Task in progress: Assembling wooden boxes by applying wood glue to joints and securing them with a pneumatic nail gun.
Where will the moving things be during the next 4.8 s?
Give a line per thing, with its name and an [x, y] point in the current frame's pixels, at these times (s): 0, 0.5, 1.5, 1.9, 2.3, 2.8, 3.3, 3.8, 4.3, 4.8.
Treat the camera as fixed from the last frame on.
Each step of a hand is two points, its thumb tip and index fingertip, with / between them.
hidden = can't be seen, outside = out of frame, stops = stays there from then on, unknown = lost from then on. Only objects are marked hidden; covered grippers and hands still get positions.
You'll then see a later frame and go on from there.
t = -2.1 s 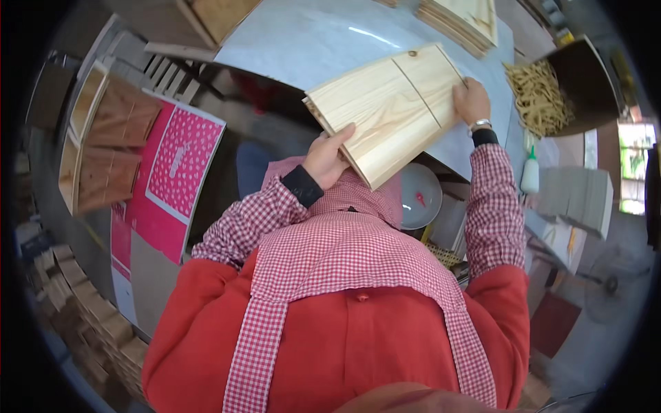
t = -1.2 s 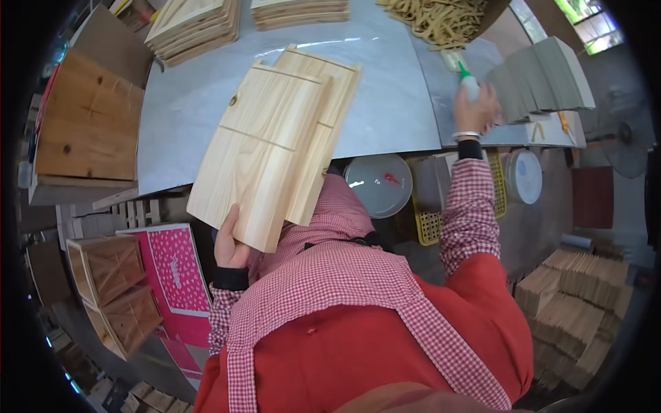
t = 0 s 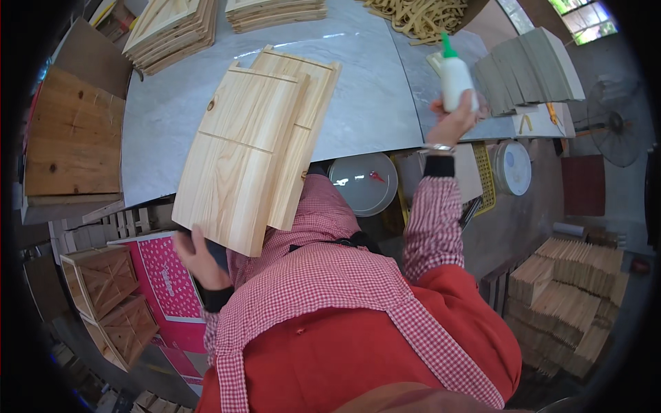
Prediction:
white glue bottle with green nozzle: [456, 81] [317, 148] [355, 155] [370, 166] [366, 150] [357, 145] [362, 145] [336, 136] [363, 58] [317, 40]
pink rag: [483, 105] [483, 105] [424, 104] [404, 123] [438, 120] [388, 133] [452, 118] [462, 116] stops
left hand: [192, 227]/[180, 223] [344, 169]/[337, 138] [360, 176]/[346, 152] [382, 184]/[372, 156] [370, 174]/[354, 150] [353, 161]/[344, 130] [371, 168]/[351, 143] [351, 138]/[347, 119] [190, 241]/[185, 237] [221, 218]/[225, 207]
right hand: [471, 92]/[456, 88] [432, 104]/[446, 89] [438, 86]/[442, 77] [415, 116]/[419, 108] [444, 129]/[448, 117] [371, 129]/[385, 122] [434, 121]/[456, 109] [354, 168]/[354, 139] [362, 54]/[385, 37] [316, 35]/[333, 28]

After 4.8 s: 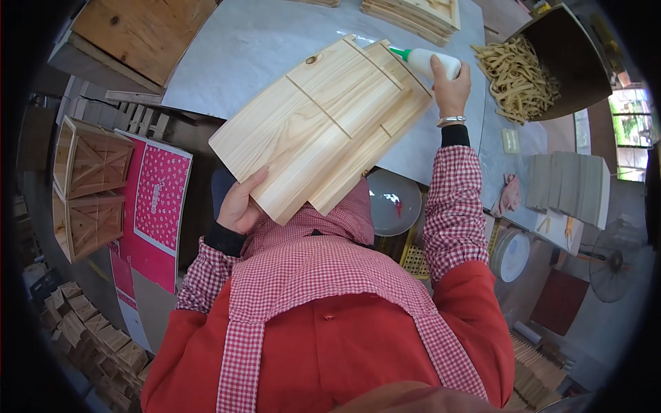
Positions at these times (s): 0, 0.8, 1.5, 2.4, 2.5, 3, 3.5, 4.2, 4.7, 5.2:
grooved wooden panel: [305, 124] [305, 124] [307, 124] [304, 124] [303, 121] [301, 124] [303, 125] [293, 133] [304, 126] [301, 119]
white glue bottle with green nozzle: [432, 64] [457, 94] [460, 82] [470, 110] [461, 102] [386, 49] [440, 107] [330, 88] [400, 165] [453, 128]
left hand: [263, 169]/[267, 160] [264, 169]/[268, 160] [265, 169]/[269, 160] [261, 167]/[264, 157] [259, 167]/[262, 156] [261, 167]/[262, 157] [262, 166]/[265, 156] [263, 165]/[266, 154] [260, 163]/[266, 152] [249, 157]/[258, 147]
right hand: [434, 60]/[449, 62] [456, 93]/[474, 87] [454, 78]/[473, 78] [464, 110]/[483, 100] [460, 104]/[476, 98] [379, 47]/[405, 38] [432, 109]/[457, 95] [322, 89]/[349, 70] [400, 166]/[425, 150] [461, 128]/[464, 133]

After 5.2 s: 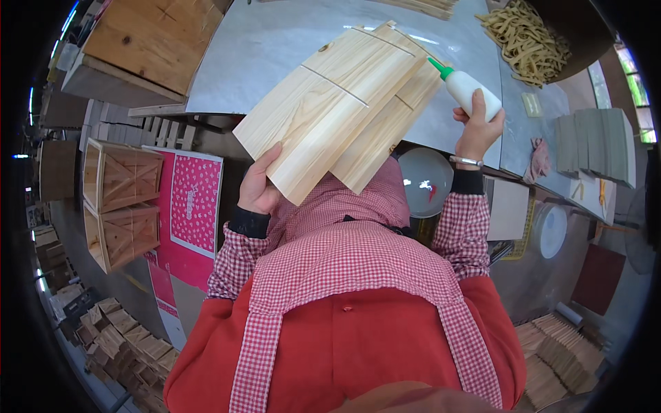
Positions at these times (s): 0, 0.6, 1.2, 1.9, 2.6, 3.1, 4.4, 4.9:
grooved wooden panel: [322, 105] [320, 98] [304, 88] [301, 95] [352, 4] [435, 4] hidden outside
grooved wooden panel: [382, 124] [382, 124] [382, 124] [382, 124] [382, 124] [382, 124] [365, 104] [368, 97]
white glue bottle with green nozzle: [471, 93] [439, 108] [380, 150] [465, 63] [522, 113] [473, 114] [473, 131] [495, 86]
left hand: [277, 146]/[285, 137] [275, 137]/[286, 127] [275, 110]/[285, 102] [254, 147]/[269, 136] [306, 44]/[319, 39] outside [324, 135]/[333, 127] [318, 131]/[328, 124]
right hand: [478, 91]/[482, 98] [449, 102]/[452, 104] [378, 155]/[396, 133] [477, 64]/[480, 68] [541, 130]/[528, 110] [484, 119]/[489, 113] [481, 131]/[485, 130] [502, 83]/[505, 91]

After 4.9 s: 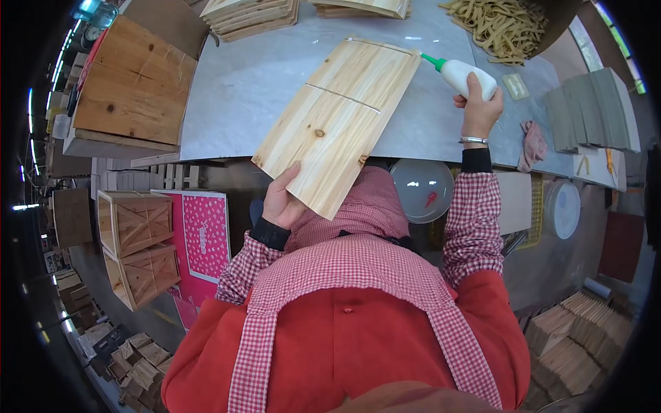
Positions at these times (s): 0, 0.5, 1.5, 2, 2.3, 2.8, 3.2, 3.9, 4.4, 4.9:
grooved wooden panel: [336, 122] [329, 121] [311, 107] [303, 109] [291, 111] [226, 124] stops
white glue bottle with green nozzle: [467, 78] [438, 131] [433, 151] [477, 64] [455, 75] [459, 82] [470, 80] [464, 77] [495, 101] [466, 79]
knotty cross-braced wooden panel: hidden hidden hidden hidden hidden hidden hidden hidden [193, 12] [343, 129]
knotty cross-braced wooden panel: [243, 5] [243, 5] [243, 5] [243, 5] [243, 5] [243, 5] [243, 5] outside hidden hidden
left hand: [295, 164]/[307, 153] [290, 156]/[303, 145] [253, 160]/[275, 147] [244, 170]/[267, 156] [240, 176]/[260, 158] [200, 169]/[212, 159] [238, 49]/[241, 20] [239, 38]/[248, 8] [167, 56]/[170, 48] [304, 175]/[313, 164]
right hand: [472, 73]/[479, 81] [444, 126]/[453, 124] [449, 160]/[450, 137] [485, 65]/[501, 63] [460, 75]/[480, 65] [479, 90]/[469, 79] [490, 90]/[482, 76] [482, 83]/[474, 72] [517, 113]/[501, 93] [479, 83]/[482, 78]

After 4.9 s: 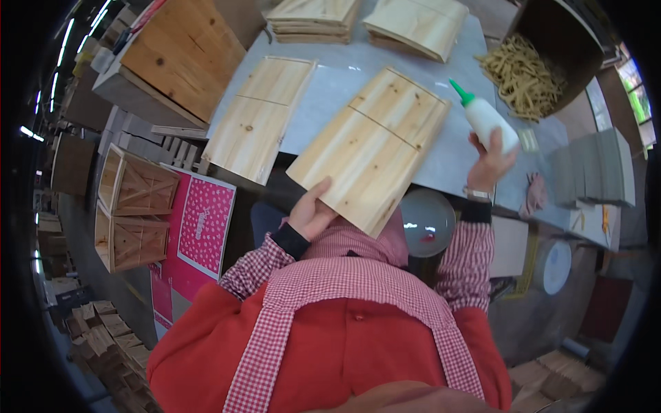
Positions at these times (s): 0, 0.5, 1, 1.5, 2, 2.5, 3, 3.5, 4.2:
white glue bottle with green nozzle: [489, 124] [433, 86] [424, 90] [444, 104] [428, 127] [416, 135] [483, 175] [491, 128] [453, 159]
knotty cross-braced wooden panel: [372, 148] [368, 151] [356, 163] [359, 162] [366, 158] [365, 158] [369, 156] [361, 146] [350, 135]
knotty cross-braced wooden panel: hidden hidden [386, 216] [389, 212] hidden hidden hidden [400, 181] [400, 181]
left hand: [328, 180]/[336, 175] [322, 192]/[335, 191] [323, 202]/[330, 193] [324, 203]/[329, 195] [340, 196]/[344, 189] [342, 193]/[346, 189] [330, 191]/[337, 186] [311, 185]/[322, 181] [305, 169]/[318, 163]
right hand: [499, 128]/[502, 126] [436, 80]/[446, 84] [424, 87]/[439, 86] [442, 103]/[459, 91] [425, 131]/[442, 115] [416, 135]/[430, 116] [481, 176]/[493, 165] [499, 125]/[502, 130] [459, 158]/[466, 151]

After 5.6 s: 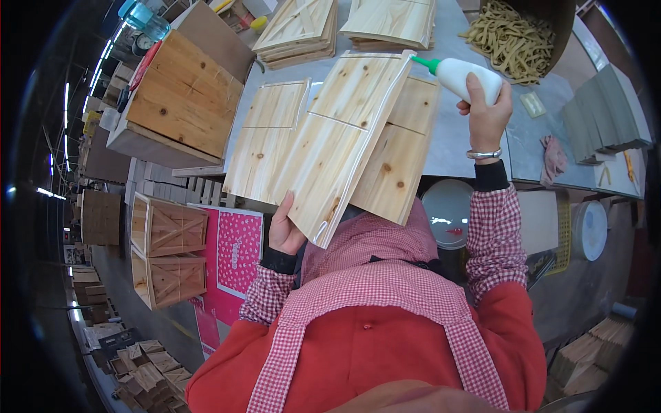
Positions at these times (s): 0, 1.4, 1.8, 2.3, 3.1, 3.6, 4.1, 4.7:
white glue bottle with green nozzle: [467, 80] [410, 64] [453, 73] [407, 106] [469, 139] [475, 142] [478, 81] [444, 186]
knotty cross-braced wooden panel: [341, 142] [285, 49] [285, 49] [285, 49] [285, 49] [285, 49] [285, 49] hidden
knotty cross-braced wooden panel: [398, 150] [398, 150] [380, 141] [373, 148] [380, 145] [381, 135] [380, 137] hidden
left hand: [287, 192]/[307, 183] [315, 216]/[331, 218] [335, 199]/[354, 198] [356, 190]/[370, 184] [359, 189]/[370, 179] [346, 184]/[359, 173] [342, 187]/[356, 177] unknown
right hand: [473, 75]/[482, 77] [406, 63]/[421, 52] [450, 74]/[460, 60] [404, 105]/[419, 94] [469, 140]/[482, 125] [480, 139]/[485, 134] [480, 74]/[490, 81] [447, 183]/[458, 166]

